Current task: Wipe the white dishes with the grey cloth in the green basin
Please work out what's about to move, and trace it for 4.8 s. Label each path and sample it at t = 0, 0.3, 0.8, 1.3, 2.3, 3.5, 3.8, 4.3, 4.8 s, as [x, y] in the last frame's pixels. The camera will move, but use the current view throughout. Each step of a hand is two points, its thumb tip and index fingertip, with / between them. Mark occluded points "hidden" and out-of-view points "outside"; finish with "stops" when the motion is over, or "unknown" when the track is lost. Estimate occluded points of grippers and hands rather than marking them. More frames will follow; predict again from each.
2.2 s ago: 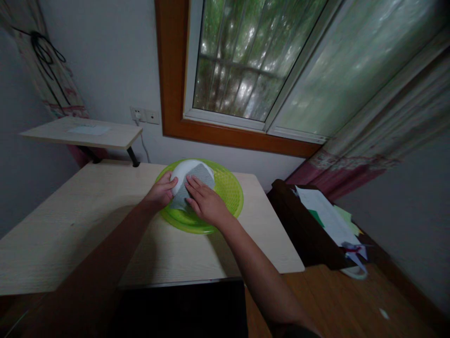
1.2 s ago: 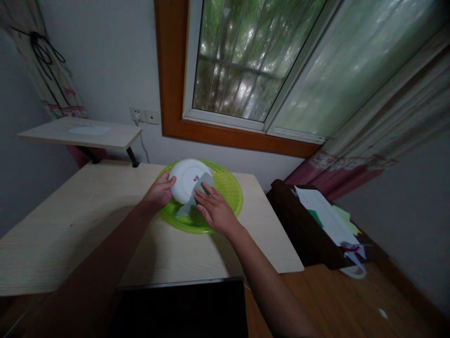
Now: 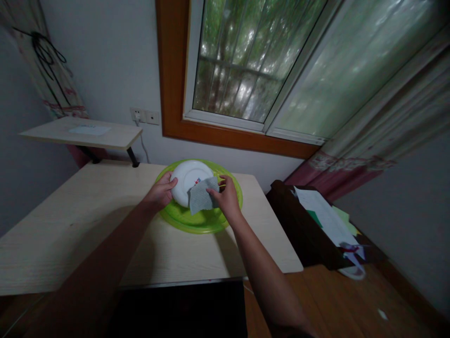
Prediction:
grey cloth: [202, 195] [207, 196] [223, 185] [198, 182] [198, 189] [201, 192] [194, 187] [199, 185] [206, 185]
left hand: [179, 179]/[180, 173] [178, 179]/[179, 175] [178, 178]/[179, 175] [180, 178]/[181, 175] [179, 178]/[180, 173] [175, 175]/[179, 171] [175, 173]/[180, 168] [171, 172]/[176, 168] [169, 173]/[175, 169]
right hand: [209, 189]/[220, 176] [218, 185]/[225, 179] [227, 179]/[229, 178] [191, 202]/[183, 188] [198, 205]/[189, 195] [203, 203]/[198, 189] [189, 207]/[185, 188] [196, 205]/[191, 188] [208, 195]/[206, 179]

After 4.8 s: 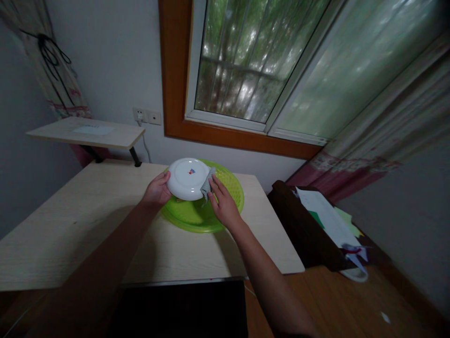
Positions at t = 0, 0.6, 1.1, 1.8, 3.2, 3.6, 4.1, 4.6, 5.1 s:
white plate: [188, 179] [187, 175] [194, 186] [195, 189] stops
grey cloth: [208, 184] [203, 184] [214, 180] [203, 175] [208, 176] [215, 192] [202, 171] [213, 181] [213, 180]
left hand: [172, 172]/[177, 168] [169, 171]/[174, 167] [180, 178]/[182, 175] [186, 183]/[184, 180] [188, 184]/[185, 181] [187, 185]/[184, 182] [190, 187]/[188, 182] stops
right hand: [209, 194]/[208, 178] [201, 207]/[198, 188] [214, 188]/[216, 171] [194, 191]/[190, 174] [211, 181]/[208, 170] [218, 185]/[216, 177] [196, 184]/[191, 172] [215, 177]/[212, 169] [214, 183]/[213, 170]

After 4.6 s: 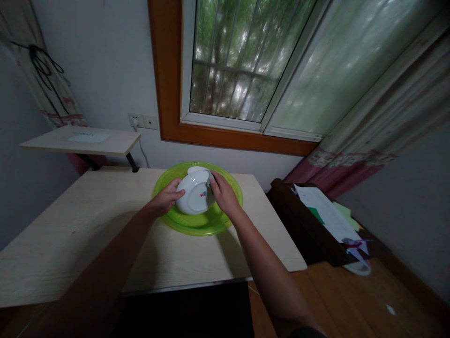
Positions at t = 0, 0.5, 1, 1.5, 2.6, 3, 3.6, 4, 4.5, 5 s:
grey cloth: [210, 183] [210, 182] [200, 174] [216, 184] [197, 177] [207, 177] [206, 177] [206, 177] [210, 185] [198, 174]
left hand: [187, 191]/[183, 187] [187, 192]/[184, 188] [187, 190]/[185, 186] [183, 188]/[181, 185] [192, 201]/[185, 190] [190, 196]/[183, 185] stops
right hand: [211, 180]/[208, 171] [211, 186]/[209, 173] [195, 187]/[191, 173] [215, 186]/[216, 174] [196, 192]/[191, 177] [210, 185]/[206, 172] [205, 187]/[203, 172] [198, 189]/[202, 172] [208, 184]/[211, 174] [183, 191]/[180, 178]

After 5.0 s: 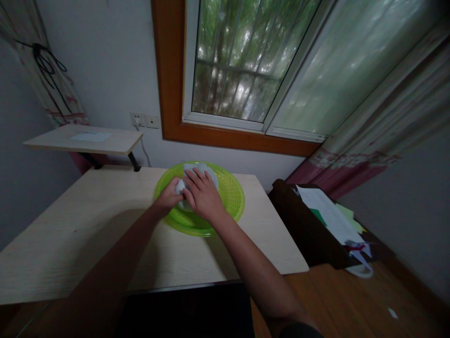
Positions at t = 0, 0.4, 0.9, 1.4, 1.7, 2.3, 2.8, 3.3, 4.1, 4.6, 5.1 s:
white plate: [194, 190] [195, 189] [197, 190] [195, 193] [195, 193] [194, 194] [197, 194] [198, 194] [198, 196] [200, 201] [199, 201]
grey cloth: [200, 175] [213, 186] [216, 186] [213, 183] [203, 175] [212, 185] [221, 196] [221, 194] [224, 193] [213, 188] [206, 185]
left hand: [191, 194]/[185, 185] [190, 194]/[183, 183] [192, 193]/[185, 182] [193, 195]/[185, 186] [194, 197]/[186, 185] [192, 197]/[184, 187] [190, 195]/[183, 184] [190, 195]/[185, 184] [191, 198]/[184, 186] [193, 203]/[187, 190] [193, 203]/[187, 190]
right hand: [185, 191]/[182, 178] [211, 186]/[213, 172] [214, 186]/[218, 175] [213, 186]/[213, 172] [203, 190]/[198, 175] [211, 184]/[209, 174] [220, 189]/[216, 186] [218, 188]/[216, 183] [220, 187]/[217, 182] [207, 186]/[205, 183] [201, 186]/[199, 183]

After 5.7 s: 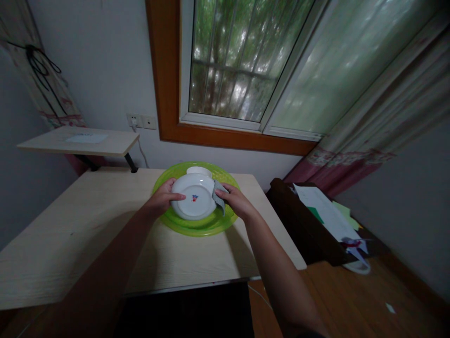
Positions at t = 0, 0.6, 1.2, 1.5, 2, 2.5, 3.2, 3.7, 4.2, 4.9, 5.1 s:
grey cloth: [219, 195] [193, 180] [207, 183] [213, 190] [186, 179] [209, 192] [214, 193] [213, 191] [215, 197] [210, 190] [207, 192]
left hand: [186, 197]/[181, 185] [188, 199]/[182, 187] [186, 195]/[179, 184] [186, 194]/[178, 183] [186, 195]/[181, 183] [184, 192]/[177, 181] [186, 197]/[182, 186] [181, 192]/[177, 180] [182, 187]/[180, 177] [195, 202]/[193, 189] [195, 203]/[193, 192]
right hand: [216, 191]/[213, 189] [194, 188]/[188, 175] [210, 193]/[205, 178] [214, 196]/[211, 184] [186, 196]/[181, 179] [210, 191]/[210, 181] [208, 182]/[205, 181] [209, 182]/[205, 180] [213, 187]/[209, 187] [204, 189]/[201, 183] [202, 192]/[198, 187]

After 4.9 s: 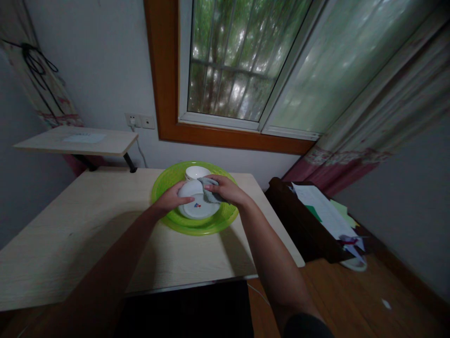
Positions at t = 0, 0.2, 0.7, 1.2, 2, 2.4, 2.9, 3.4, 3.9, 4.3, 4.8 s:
white plate: [198, 200] [196, 202] [192, 198] [190, 195] [190, 192] stops
grey cloth: [210, 190] [207, 191] [210, 186] [196, 180] [199, 181] [197, 180] [207, 187] [206, 185] [194, 182] [209, 187] [195, 179]
left hand: [195, 201]/[193, 188] [195, 203]/[193, 191] [191, 195]/[188, 189] [187, 188]/[186, 184] [185, 185]/[184, 183] [183, 184]/[182, 181] [182, 184]/[181, 180] [189, 193]/[184, 182] [192, 197]/[187, 185] [188, 192]/[182, 182] [188, 192]/[182, 181]
right hand: [204, 188]/[201, 183] [202, 192]/[198, 186] [208, 183]/[205, 181] [193, 193]/[188, 179] [197, 187]/[196, 175] [198, 187]/[196, 173] [208, 185]/[211, 172] [206, 187]/[206, 173] [191, 189]/[187, 176] [212, 182]/[210, 175] [198, 190]/[190, 174]

